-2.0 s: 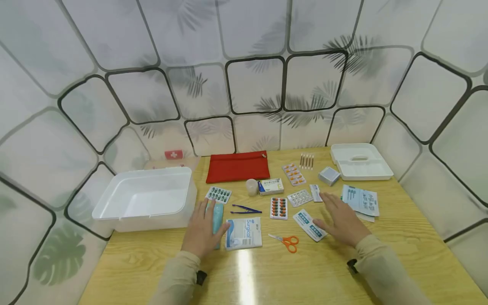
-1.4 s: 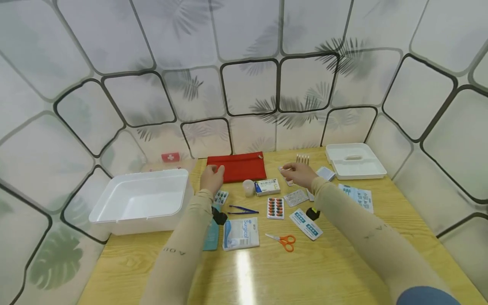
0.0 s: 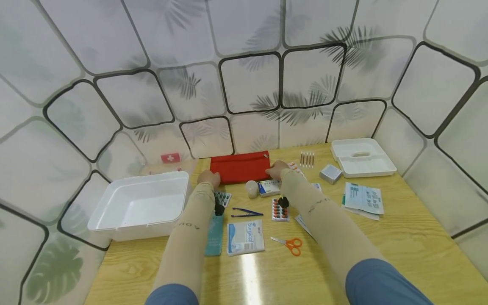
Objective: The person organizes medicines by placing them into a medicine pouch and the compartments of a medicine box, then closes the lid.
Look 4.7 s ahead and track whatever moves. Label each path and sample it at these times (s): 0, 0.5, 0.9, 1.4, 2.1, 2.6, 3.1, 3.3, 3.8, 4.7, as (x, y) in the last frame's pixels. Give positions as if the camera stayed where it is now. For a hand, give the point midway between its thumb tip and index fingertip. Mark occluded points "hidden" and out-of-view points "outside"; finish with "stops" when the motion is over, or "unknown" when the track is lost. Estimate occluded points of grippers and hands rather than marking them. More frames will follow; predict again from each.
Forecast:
red zippered pouch: (240, 167) (243, 162) (251, 156) (258, 164) (265, 184) (264, 197) (251, 209) (251, 207) (252, 207) (270, 214)
left hand: (214, 175) (214, 164) (222, 165) (220, 179) (222, 184) (243, 192) (266, 208) (268, 209) (269, 211) (269, 220)
right hand: (267, 170) (270, 157) (283, 157) (291, 153) (297, 165) (284, 186) (266, 208) (267, 208) (270, 206) (272, 211)

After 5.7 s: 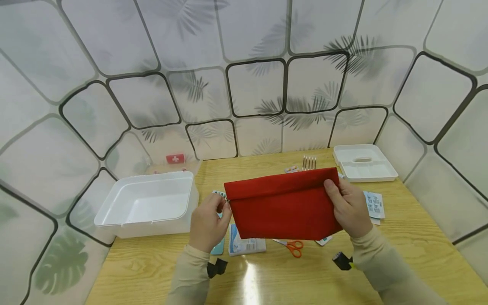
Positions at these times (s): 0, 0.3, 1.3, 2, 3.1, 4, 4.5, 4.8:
red zippered pouch: (284, 205) (283, 204) (272, 201) (265, 201) (215, 179) (225, 185) (230, 188) (233, 189)
white and blue surgical packet: (248, 244) (248, 244) (248, 244) (248, 244) (248, 244) (246, 238) (257, 231) (280, 198)
left hand: (226, 207) (227, 205) (237, 196) (228, 195) (179, 181) (192, 187) (198, 189) (202, 190)
right hand: (320, 183) (321, 181) (309, 176) (299, 190) (292, 185) (251, 232) (264, 223) (296, 196)

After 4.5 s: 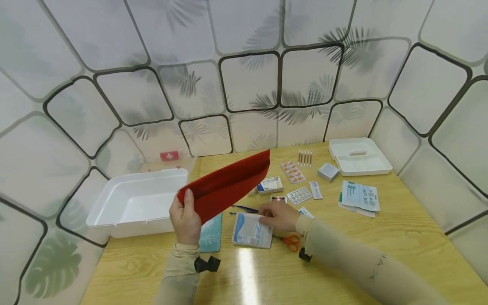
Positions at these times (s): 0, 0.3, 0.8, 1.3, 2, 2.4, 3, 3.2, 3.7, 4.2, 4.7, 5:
red zippered pouch: (225, 186) (228, 186) (243, 192) (254, 203) (260, 208) (261, 208) (218, 179) (206, 173) (208, 175) (212, 177) (216, 180) (217, 181)
white and blue surgical packet: (252, 230) (278, 198) (316, 143) (269, 178) (260, 202) (260, 208) (229, 173) (212, 167) (220, 169) (224, 171) (228, 175) (229, 175)
teal flat packet: (210, 232) (210, 232) (210, 232) (210, 232) (210, 232) (210, 232) (210, 232) (210, 232) (204, 228) (216, 239) (233, 245) (236, 244)
left hand: (193, 187) (196, 188) (210, 192) (224, 195) (235, 198) (236, 199) (185, 181) (173, 176) (175, 176) (179, 178) (183, 180) (184, 181)
right hand: (260, 219) (292, 192) (333, 153) (294, 177) (275, 199) (274, 204) (274, 188) (253, 205) (213, 246) (232, 254) (251, 248) (254, 239)

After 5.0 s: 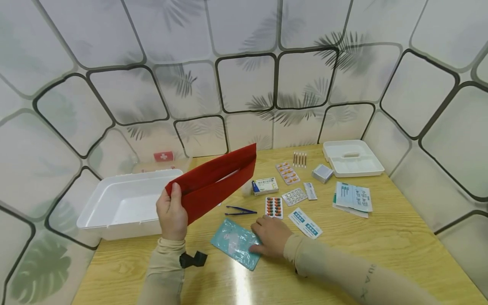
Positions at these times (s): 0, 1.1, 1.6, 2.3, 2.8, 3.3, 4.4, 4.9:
red zippered pouch: (213, 181) (219, 185) (215, 183) (231, 192) (244, 195) (250, 198) (249, 196) (226, 186)
white and blue surgical packet: (227, 175) (231, 180) (227, 181) (241, 193) hidden hidden (251, 198) (231, 184)
teal flat packet: (236, 244) (237, 239) (273, 193) (285, 158) (254, 174) (249, 185) (246, 198) (236, 183)
left hand: (181, 181) (186, 186) (182, 189) (200, 187) (213, 188) (220, 187) (219, 191) (194, 185)
right hand: (250, 240) (245, 233) (288, 193) (309, 171) (288, 181) (281, 192) (275, 195) (325, 170)

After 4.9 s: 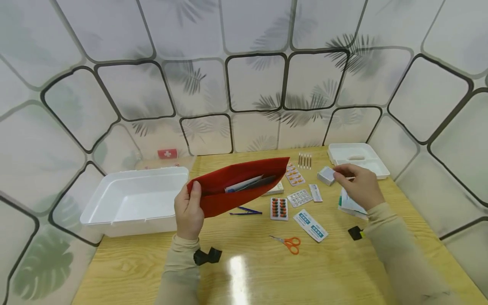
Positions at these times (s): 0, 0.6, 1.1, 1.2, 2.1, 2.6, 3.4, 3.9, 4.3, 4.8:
red zippered pouch: (236, 186) (226, 183) (226, 183) (227, 183) (234, 186) (244, 191) (248, 196) (253, 197) (252, 199) (260, 193)
white and blue surgical packet: (241, 184) (232, 180) (232, 181) (233, 181) (240, 184) (250, 190) (253, 194) hidden hidden hidden
teal flat packet: (258, 182) (250, 178) (248, 177) (250, 177) (258, 182) (265, 189) hidden hidden hidden hidden
stack of light blue sachets: (352, 203) (352, 203) (358, 200) (357, 201) (356, 183) (330, 168) (279, 175) (265, 185) (254, 194) (240, 202)
left hand: (203, 183) (193, 180) (192, 180) (194, 181) (202, 183) (213, 185) (221, 188) (225, 189) (228, 189) (231, 189)
right hand: (334, 172) (373, 186) (365, 193) (365, 196) (366, 176) (350, 168) (298, 174) (274, 184) (258, 192) (236, 205)

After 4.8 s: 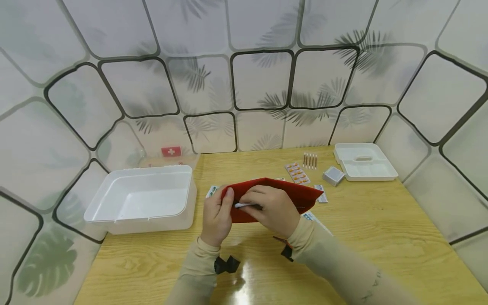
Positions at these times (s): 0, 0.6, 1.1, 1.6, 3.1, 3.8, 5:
red zippered pouch: (265, 195) (267, 195) (231, 184) (221, 178) (230, 182) (239, 186) (246, 190)
stack of light blue sachets: (246, 205) (230, 195) (218, 186) (210, 183) (218, 185) (224, 189) hidden
blister pack of orange and white capsules: (297, 174) (297, 174) (297, 174) (297, 174) (303, 159) hidden (231, 192)
left hand: (236, 190) (231, 187) (194, 178) (181, 176) (193, 177) (202, 179) (213, 182)
right hand: (240, 206) (236, 203) (259, 192) (308, 167) (313, 161) (308, 145) (253, 191)

